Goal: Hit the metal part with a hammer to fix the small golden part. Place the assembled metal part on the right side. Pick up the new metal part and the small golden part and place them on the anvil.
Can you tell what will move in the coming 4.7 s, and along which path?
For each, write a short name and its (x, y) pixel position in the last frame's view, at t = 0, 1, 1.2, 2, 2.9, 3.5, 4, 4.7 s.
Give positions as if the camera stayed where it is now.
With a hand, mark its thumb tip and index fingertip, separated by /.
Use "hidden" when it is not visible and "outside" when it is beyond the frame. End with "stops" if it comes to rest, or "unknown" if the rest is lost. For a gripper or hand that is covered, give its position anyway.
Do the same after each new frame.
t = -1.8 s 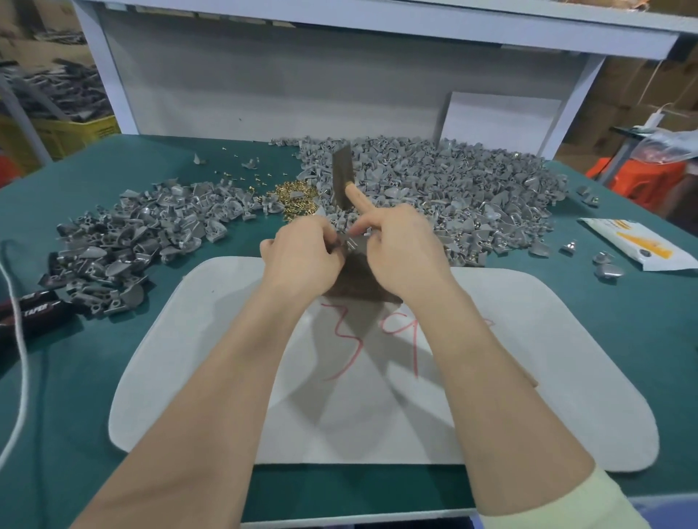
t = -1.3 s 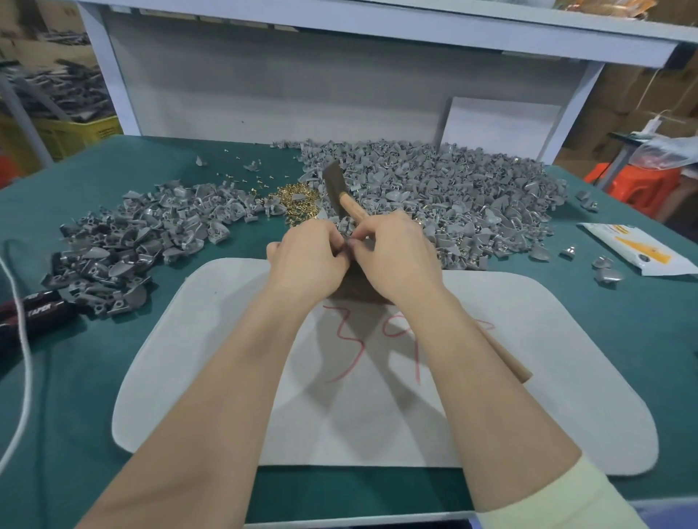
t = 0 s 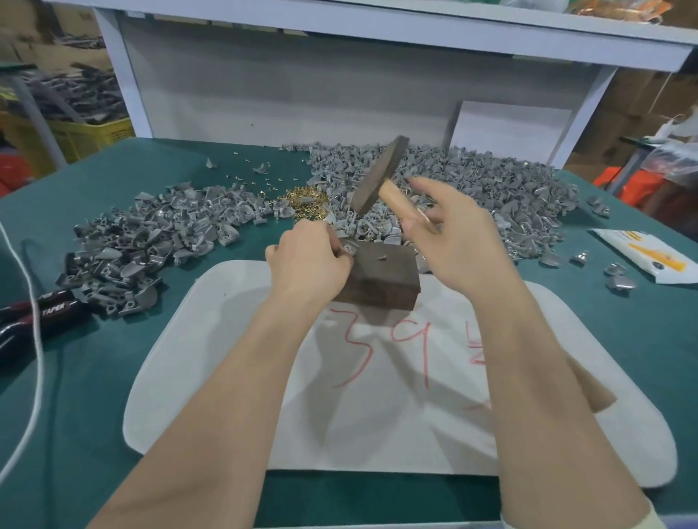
hammer with wooden handle: (397, 201) (419, 239) (417, 246) (504, 337) stops
left hand: (340, 247)/(341, 248) (347, 249)/(348, 252) (340, 244)/(343, 250) (345, 244)/(350, 248) (353, 253)/(355, 254) stops
right hand: (410, 217)/(405, 176) (409, 227)/(418, 248) (415, 242)/(421, 258) (374, 231)/(368, 230) (366, 245)/(356, 237) (358, 247)/(358, 248) (363, 244)/(360, 248) (376, 238)/(363, 241)

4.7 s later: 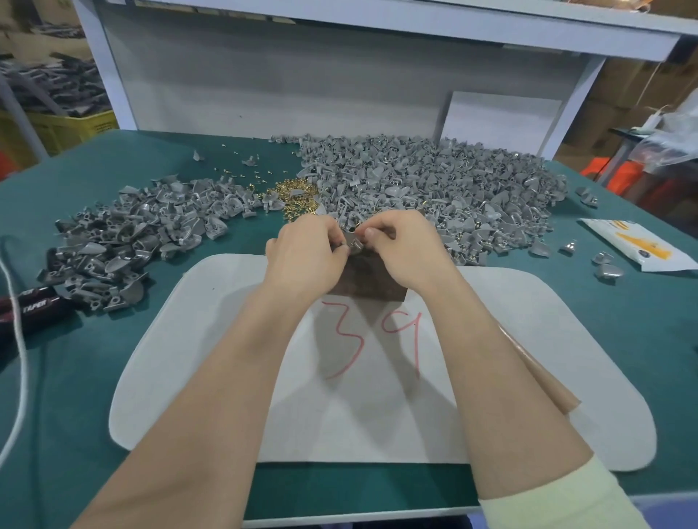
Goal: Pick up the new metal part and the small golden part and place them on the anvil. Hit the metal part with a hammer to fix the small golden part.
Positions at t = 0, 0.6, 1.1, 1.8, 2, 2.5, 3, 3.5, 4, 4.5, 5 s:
hammer with wooden handle: (515, 345) (515, 345) (515, 345) (515, 345) (515, 345) (417, 252) (372, 191) (374, 184) (359, 216) (368, 214) (378, 192)
small gray metal part: (353, 242) (349, 242) (349, 243) (349, 242) (348, 241) (351, 242) (333, 238) stops
left hand: (344, 243)/(345, 245) (346, 242)/(346, 246) (346, 241)/(346, 243) (345, 239)/(344, 243) (345, 241)/(345, 246) (340, 241)/(342, 251) (325, 236)/(324, 242) (323, 236)/(321, 248) stops
right hand: (367, 229)/(353, 233) (355, 232)/(351, 235) (356, 233)/(352, 235) (354, 231)/(350, 235) (354, 234)/(350, 237) (417, 269)/(432, 283) (397, 215)/(379, 174) (399, 207)/(376, 162) (387, 227)/(360, 191) (391, 231)/(366, 196) (400, 211)/(381, 170)

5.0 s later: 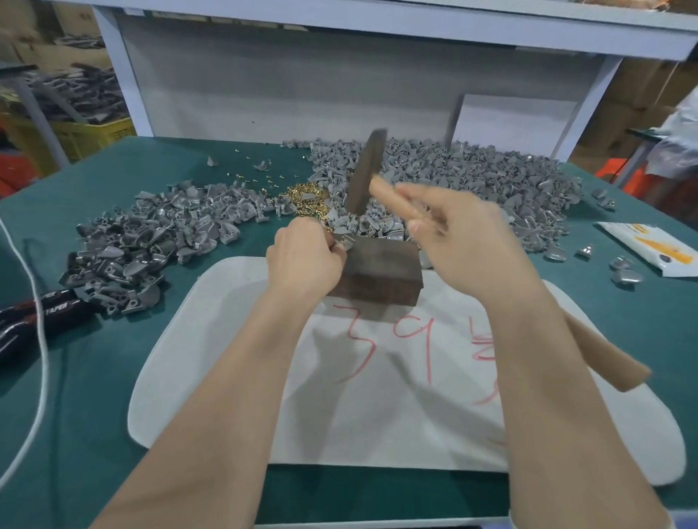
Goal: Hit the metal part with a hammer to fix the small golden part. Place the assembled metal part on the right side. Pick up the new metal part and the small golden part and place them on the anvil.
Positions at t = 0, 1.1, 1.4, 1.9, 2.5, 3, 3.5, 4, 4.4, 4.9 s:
hammer with wooden handle: (392, 197) (421, 246) (421, 258) stops
small gray metal part: (346, 241) (360, 249) (355, 246) (355, 243) (356, 243) (364, 247) hidden hidden hidden hidden
left hand: (336, 242)/(330, 256) (350, 244)/(352, 251) (351, 247)/(355, 248) (351, 242)/(349, 248) (349, 242)/(350, 246) (354, 245)/(354, 248) (338, 212)/(340, 203) (173, 173)/(173, 164) (193, 187)/(191, 178) (243, 197)/(239, 183)
right hand: (412, 216)/(394, 175) (426, 245)/(425, 241) (358, 234)/(359, 238) (366, 235)/(365, 233) (368, 238)/(367, 237) (378, 230)/(368, 241) (359, 206)/(361, 206) (235, 222)/(238, 219) (226, 229)/(227, 226) (256, 198)/(252, 192)

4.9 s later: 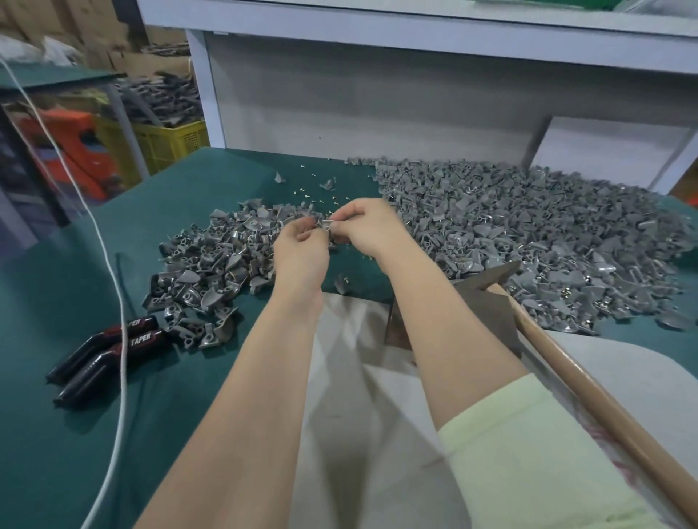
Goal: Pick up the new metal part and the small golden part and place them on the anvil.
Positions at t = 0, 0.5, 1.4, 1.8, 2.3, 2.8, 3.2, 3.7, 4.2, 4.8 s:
small gray metal part: (325, 226) (366, 255) (460, 286) (463, 300) (455, 300) (453, 292) (454, 299) stops
left hand: (320, 230)/(316, 213) (362, 251)/(363, 255) (464, 284)/(454, 286) (484, 303)/(438, 311) (443, 300)/(451, 302) (446, 298)/(452, 297) (452, 298)/(453, 300) (445, 302)/(446, 301) stops
right hand: (331, 230)/(329, 225) (385, 253)/(379, 248) (463, 247)/(461, 247) (477, 284)/(473, 279) (473, 296)/(455, 283) (467, 297)/(449, 274) (460, 293)/(450, 294) (457, 294)/(451, 295) (456, 295)/(450, 293) (463, 290)/(451, 286)

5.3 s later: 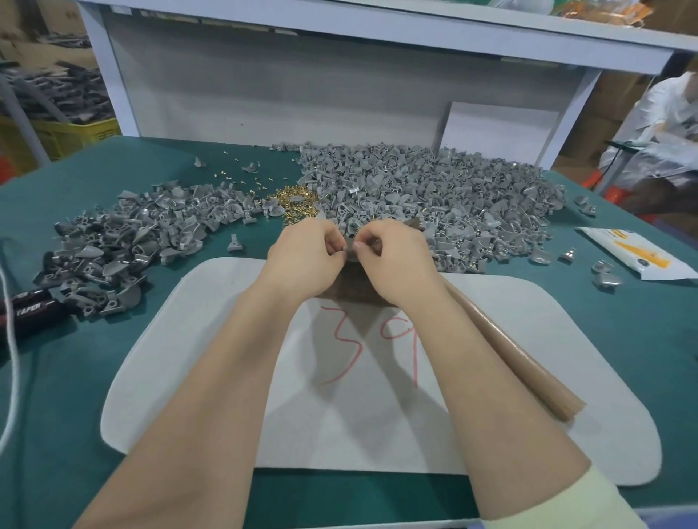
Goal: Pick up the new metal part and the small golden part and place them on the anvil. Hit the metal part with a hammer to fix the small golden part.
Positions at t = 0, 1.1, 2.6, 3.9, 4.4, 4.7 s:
hammer with wooden handle: (487, 327) (421, 245) (363, 219) (376, 189) (380, 186) (367, 214)
small gray metal part: (350, 251) (348, 246) (329, 247) (328, 245) stops
left hand: (347, 250)/(347, 251) (340, 248)/(336, 250) (324, 241)/(322, 248) stops
right hand: (356, 240)/(352, 244) (432, 265)/(436, 273) (389, 237)/(362, 204) (401, 215)/(381, 175) (401, 212)/(385, 171) (387, 231)/(368, 199)

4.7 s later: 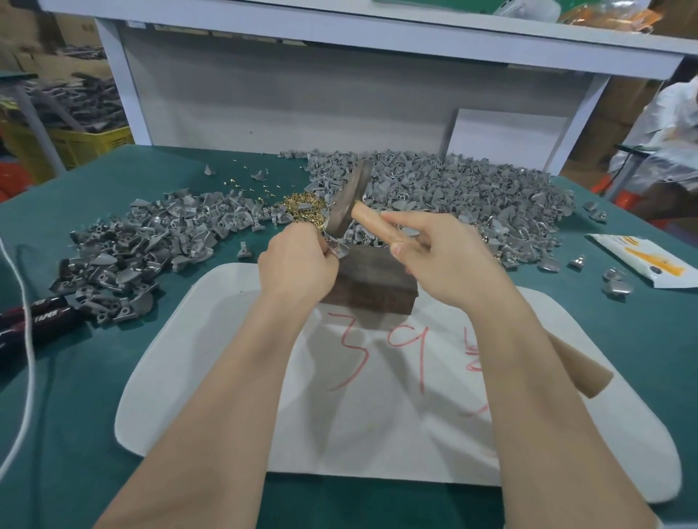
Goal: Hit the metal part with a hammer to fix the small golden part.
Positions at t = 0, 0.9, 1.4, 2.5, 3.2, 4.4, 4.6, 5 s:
hammer with wooden handle: (375, 224) (374, 231) (378, 233) (384, 205) (362, 212) (360, 213) (357, 213) (357, 218)
small gray metal part: (339, 249) (340, 252) (342, 253) (346, 252) (359, 254) (363, 252) stops
left hand: (330, 250)/(326, 252) (331, 248)/(330, 253) (331, 248)/(329, 254) (337, 249)/(336, 253) (358, 255)/(352, 259) (360, 254)/(356, 257) (359, 254)/(356, 258) (352, 254)/(356, 255)
right hand: (394, 239)/(376, 208) (392, 243)/(373, 214) (396, 248)/(375, 221) (402, 245)/(367, 218) (360, 250)/(360, 245) (367, 248)/(361, 248) (371, 248)/(358, 245) (377, 245)/(345, 211)

